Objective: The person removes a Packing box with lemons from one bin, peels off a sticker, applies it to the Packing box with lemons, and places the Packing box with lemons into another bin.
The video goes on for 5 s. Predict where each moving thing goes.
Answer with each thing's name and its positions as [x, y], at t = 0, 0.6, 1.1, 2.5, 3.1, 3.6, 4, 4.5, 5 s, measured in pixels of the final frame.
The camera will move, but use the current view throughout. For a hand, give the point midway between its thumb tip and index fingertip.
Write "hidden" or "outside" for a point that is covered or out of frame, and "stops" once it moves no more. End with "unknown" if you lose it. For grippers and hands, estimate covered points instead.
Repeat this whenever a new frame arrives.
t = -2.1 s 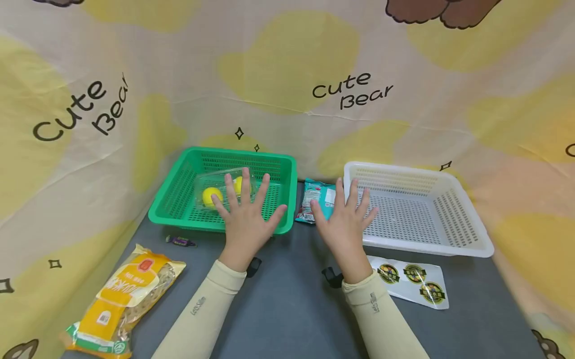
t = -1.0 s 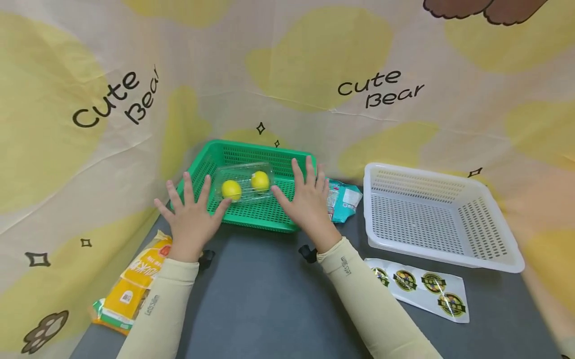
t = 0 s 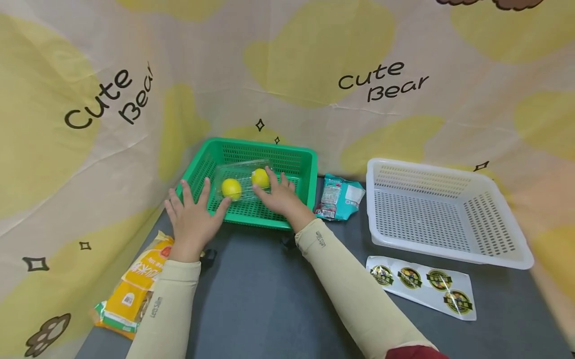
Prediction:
clear plastic box with two lemons: [244, 181] [245, 180] [244, 180] [255, 167] [267, 158] [312, 176] [340, 219] [346, 258] [340, 275]
right hand: [256, 176] [258, 176] [256, 178] [267, 166] [288, 160] [341, 191] [372, 238] [375, 276] [368, 293]

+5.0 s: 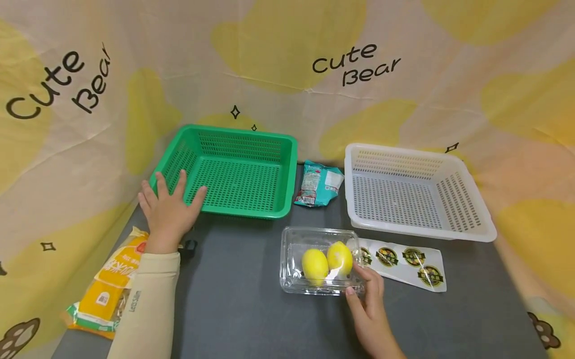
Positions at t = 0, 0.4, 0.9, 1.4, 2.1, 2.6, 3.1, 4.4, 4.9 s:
clear plastic box with two lemons: [321, 261] [312, 264] [309, 263] stops
right hand: [348, 277] [336, 278] [332, 279] [328, 280] [400, 254] [393, 260] [392, 261] [395, 262] [397, 263]

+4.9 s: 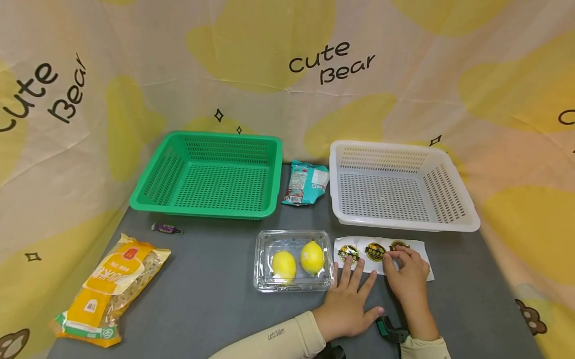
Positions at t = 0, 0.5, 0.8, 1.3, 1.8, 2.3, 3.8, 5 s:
round black and gold sticker: [376, 251] [377, 251] [399, 248] [393, 248] [385, 241] [370, 239] [296, 254] [296, 254]
left hand: [378, 291] [379, 291] [378, 292] [379, 292] [380, 296] [371, 310] [279, 237] [267, 239]
right hand: [385, 257] [386, 257] [406, 253] [404, 252] [396, 247] [379, 244] [305, 243] [320, 235]

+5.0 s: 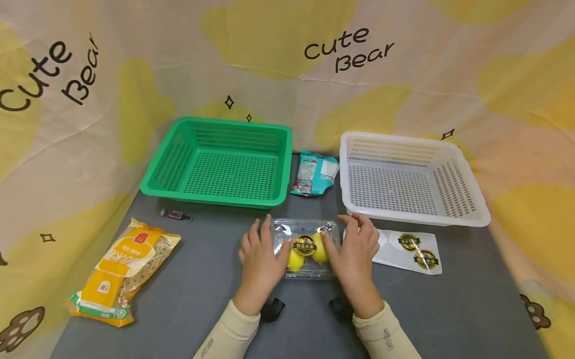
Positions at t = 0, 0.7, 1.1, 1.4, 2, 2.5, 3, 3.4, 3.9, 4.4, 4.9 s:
clear plastic box with two lemons: [304, 248] [304, 248] [304, 248] [304, 248] [304, 248] [304, 248] [307, 251] [307, 252] [322, 248] [380, 196] [410, 168]
round black and gold sticker: [305, 245] [305, 245] [305, 245] [305, 245] [305, 245] [305, 245] [306, 246] [306, 247] [318, 241] [376, 189] [405, 163]
left hand: [276, 229] [278, 228] [278, 228] [278, 228] [277, 227] [273, 227] [282, 226] [281, 227] [291, 218] [349, 161] [379, 141]
right hand: [329, 227] [371, 221] [457, 191] [477, 180] [460, 182] unknown

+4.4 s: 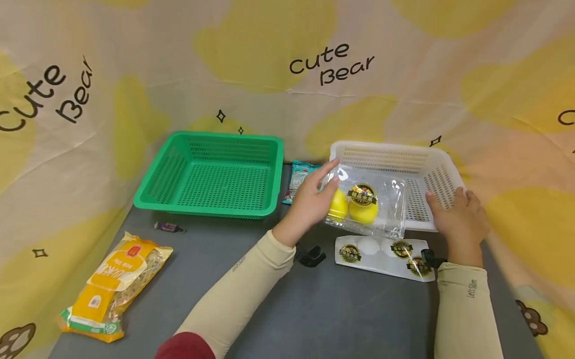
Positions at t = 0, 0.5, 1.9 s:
clear plastic box with two lemons: [363, 201] [392, 174] [387, 194]
round black and gold sticker: [362, 195] [392, 169] [387, 190]
left hand: [335, 169] [365, 148] [364, 174]

